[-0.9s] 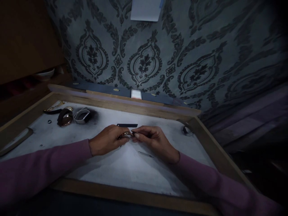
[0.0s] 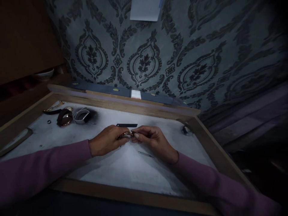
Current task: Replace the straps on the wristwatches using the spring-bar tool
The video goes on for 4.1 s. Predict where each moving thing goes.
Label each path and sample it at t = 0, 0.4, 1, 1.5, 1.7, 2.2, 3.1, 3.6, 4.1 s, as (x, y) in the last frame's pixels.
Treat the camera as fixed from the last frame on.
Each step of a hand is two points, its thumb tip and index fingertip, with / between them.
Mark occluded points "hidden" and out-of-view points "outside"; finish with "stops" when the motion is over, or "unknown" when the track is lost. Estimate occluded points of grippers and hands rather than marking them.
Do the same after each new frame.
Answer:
right hand: (134, 135)/(129, 131) (134, 135)/(130, 133) (134, 133)/(131, 132) (134, 134)/(130, 133) (134, 134)/(130, 133) (133, 135)/(128, 134) (135, 131)/(133, 131) stops

